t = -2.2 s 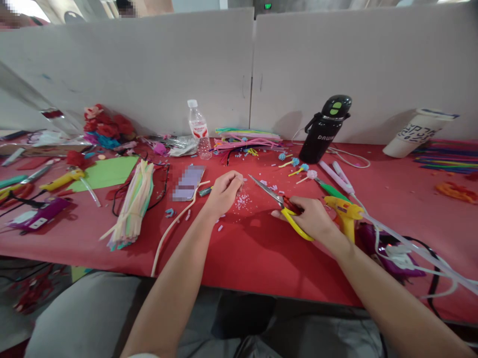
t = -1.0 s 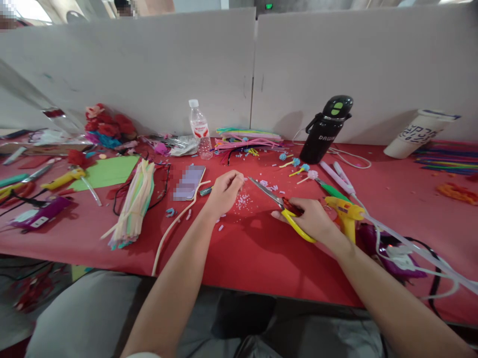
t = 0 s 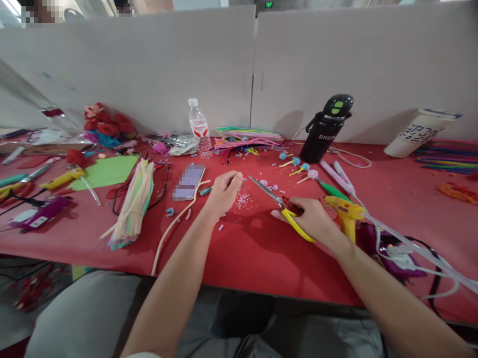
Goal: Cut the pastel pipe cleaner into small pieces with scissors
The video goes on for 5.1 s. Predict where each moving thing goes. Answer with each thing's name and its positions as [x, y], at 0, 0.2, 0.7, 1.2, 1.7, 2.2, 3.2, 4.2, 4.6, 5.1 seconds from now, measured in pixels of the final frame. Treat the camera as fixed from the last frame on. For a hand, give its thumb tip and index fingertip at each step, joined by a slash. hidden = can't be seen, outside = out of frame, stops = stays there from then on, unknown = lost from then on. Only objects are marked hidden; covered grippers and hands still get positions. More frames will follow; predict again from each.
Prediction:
yellow-handled scissors: [285, 205] [284, 206] [283, 206] [282, 206] [282, 205] [286, 202] [296, 192] [291, 195] [287, 199] [285, 203]
short lilac pipe cleaner piece: hidden hidden hidden hidden hidden hidden hidden [259, 170] [249, 173] [246, 175]
left hand: [242, 174]/[238, 189] [243, 173]/[239, 189] [244, 174]/[240, 190] [243, 174]/[239, 190] [244, 175]/[240, 191] [224, 199]/[214, 205] [255, 179]/[257, 177] [259, 171]/[255, 173] [248, 174]/[247, 175] [243, 175]/[245, 181]
right hand: [276, 214]/[299, 216] [276, 215]/[298, 216] [275, 214]/[299, 216] [275, 215]/[300, 216] [275, 214]/[298, 216] [279, 210]/[303, 212] [286, 198]/[308, 205] [284, 201]/[306, 207] [280, 206]/[303, 210] [278, 213]/[300, 214]

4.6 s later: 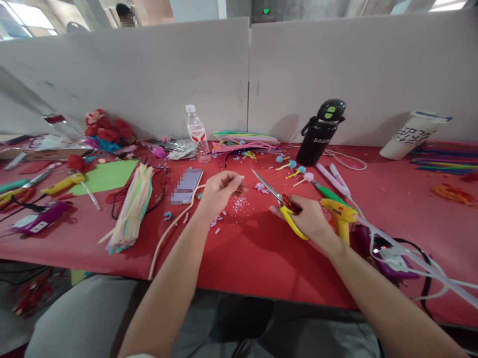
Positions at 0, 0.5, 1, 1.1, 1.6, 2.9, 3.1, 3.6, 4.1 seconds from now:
left hand: [243, 179]/[242, 179] [238, 179]/[240, 185] [240, 183]/[240, 192] stops

